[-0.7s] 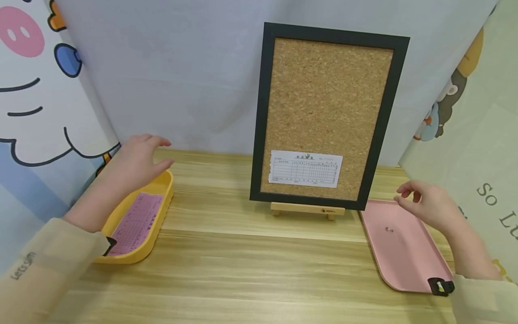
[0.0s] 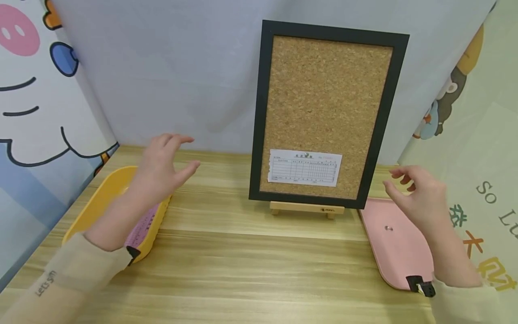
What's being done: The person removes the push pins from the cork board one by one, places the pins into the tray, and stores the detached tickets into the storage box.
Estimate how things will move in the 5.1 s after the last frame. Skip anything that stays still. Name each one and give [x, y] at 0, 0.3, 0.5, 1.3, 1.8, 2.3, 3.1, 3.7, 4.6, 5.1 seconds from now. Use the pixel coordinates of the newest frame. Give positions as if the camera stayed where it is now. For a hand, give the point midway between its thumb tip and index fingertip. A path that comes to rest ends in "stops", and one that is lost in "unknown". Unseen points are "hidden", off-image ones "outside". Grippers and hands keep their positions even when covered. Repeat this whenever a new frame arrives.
left hand: [196, 153] [208, 154] [216, 156] [245, 163] [258, 160] [266, 158] [271, 157] [268, 163] stops
right hand: [378, 177] [365, 174] [357, 173] [323, 168] [309, 162] [302, 158] stops

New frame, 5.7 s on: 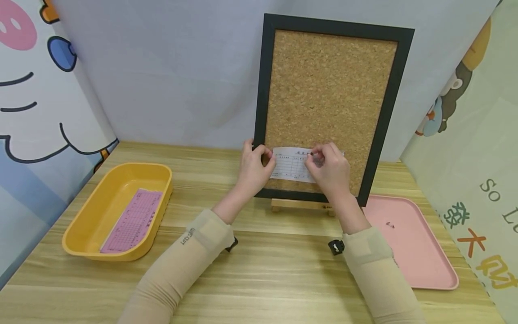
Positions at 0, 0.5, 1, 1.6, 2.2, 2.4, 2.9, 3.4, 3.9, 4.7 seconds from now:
white paper ticket: [306, 166] [301, 165] [290, 164] [283, 166] [274, 166] [269, 166] [253, 165] [227, 160] [199, 167] [160, 177]
small metal push pin: [312, 154] [320, 154] [330, 155] [347, 157] [370, 161] [376, 163] [387, 167] [397, 169] [402, 175] [405, 187]
left hand: [268, 159] [264, 158] [255, 158] [250, 157] [241, 154] [236, 151] [221, 144] [200, 133] [182, 135] [159, 139]
right hand: [306, 155] [314, 155] [324, 156] [341, 157] [364, 162] [369, 164] [377, 167] [388, 169] [392, 178] [395, 190]

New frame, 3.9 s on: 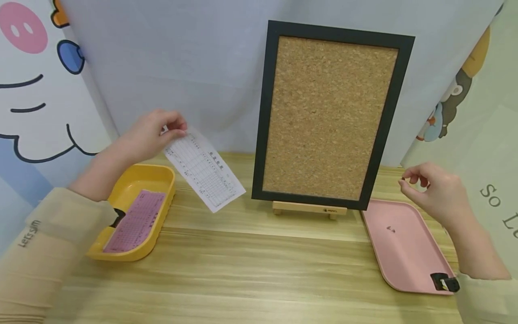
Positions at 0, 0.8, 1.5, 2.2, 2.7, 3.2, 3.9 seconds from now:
white paper ticket: [203, 168] [164, 178] [133, 190] [126, 213] [135, 219] stops
small metal push pin: [402, 179] [406, 191] [403, 202] [398, 213] [393, 223] [389, 225] [388, 229]
left hand: [186, 137] [164, 140] [151, 152] [147, 177] [153, 185] [158, 189] [157, 189]
right hand: [393, 181] [395, 194] [393, 203] [388, 212] [381, 221] [377, 223] [377, 227]

